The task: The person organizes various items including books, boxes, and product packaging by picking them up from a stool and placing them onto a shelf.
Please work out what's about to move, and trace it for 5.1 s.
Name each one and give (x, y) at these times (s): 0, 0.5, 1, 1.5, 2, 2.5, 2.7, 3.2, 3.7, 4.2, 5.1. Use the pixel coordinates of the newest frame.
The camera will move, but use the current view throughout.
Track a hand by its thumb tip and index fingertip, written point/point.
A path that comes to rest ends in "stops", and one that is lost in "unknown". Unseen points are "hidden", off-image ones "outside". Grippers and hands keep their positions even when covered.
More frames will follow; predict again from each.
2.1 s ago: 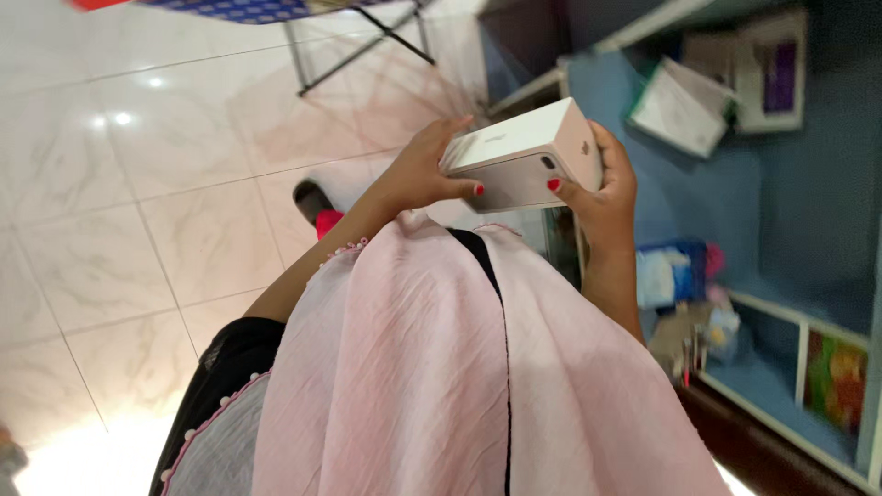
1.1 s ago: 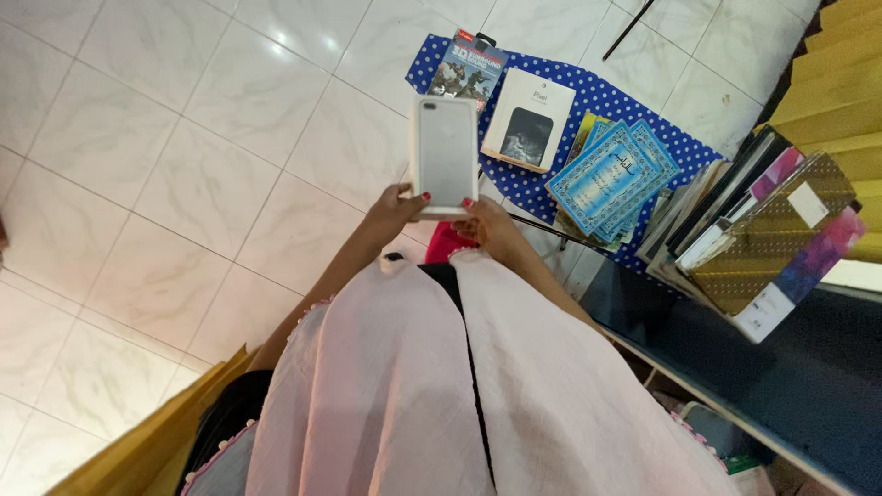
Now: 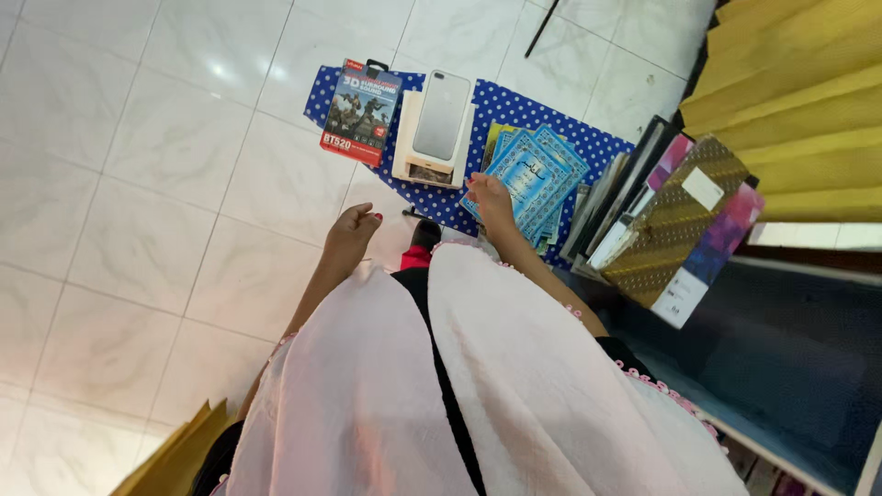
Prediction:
white and purple Redmi Note 8 box: outside outside hidden hidden hidden (750, 490) (760, 495) outside outside (361, 383) (357, 196)
left hand: (376, 218)/(368, 206) (361, 309)/(361, 288) (426, 396)/(428, 375) outside (691, 469)/(695, 462) (677, 450)/(689, 438) (662, 454)/(670, 440) outside/(659, 495) outside (354, 380)/(362, 369) (347, 202)/(344, 210)
right hand: (475, 182)/(471, 176) (482, 292)/(478, 283) (540, 445)/(538, 433) outside outside (729, 485)/(745, 493) (730, 486)/(746, 495) outside outside (394, 408)/(405, 360) (474, 191)/(468, 192)

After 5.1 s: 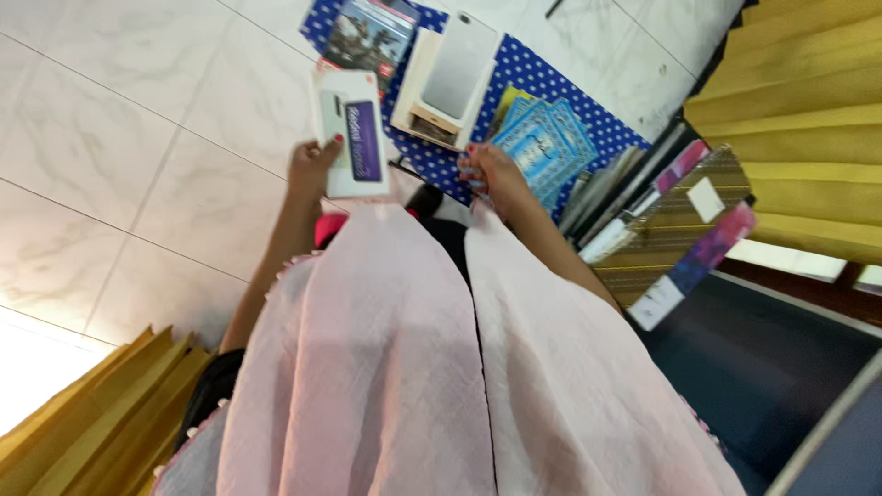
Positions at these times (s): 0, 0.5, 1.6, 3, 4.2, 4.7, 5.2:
white and purple Redmi Note 8 box: (351, 134) (378, 44) stops
white and green Ugreen box: (619, 452) (619, 452) (619, 452) (626, 460) (575, 470) (410, 357) (309, 289)
left hand: (339, 138)/(332, 145) (369, 49)/(341, 39) (448, 231)/(472, 200) (625, 447)/(649, 444) (572, 484)/(568, 457) (402, 395)/(392, 359) (301, 329)/(285, 301)
right hand: (474, 151)/(467, 151) (480, 93)/(472, 97) (441, 337)/(442, 329) outside (572, 489)/(561, 467) (427, 399)/(439, 360) (354, 328)/(362, 293)

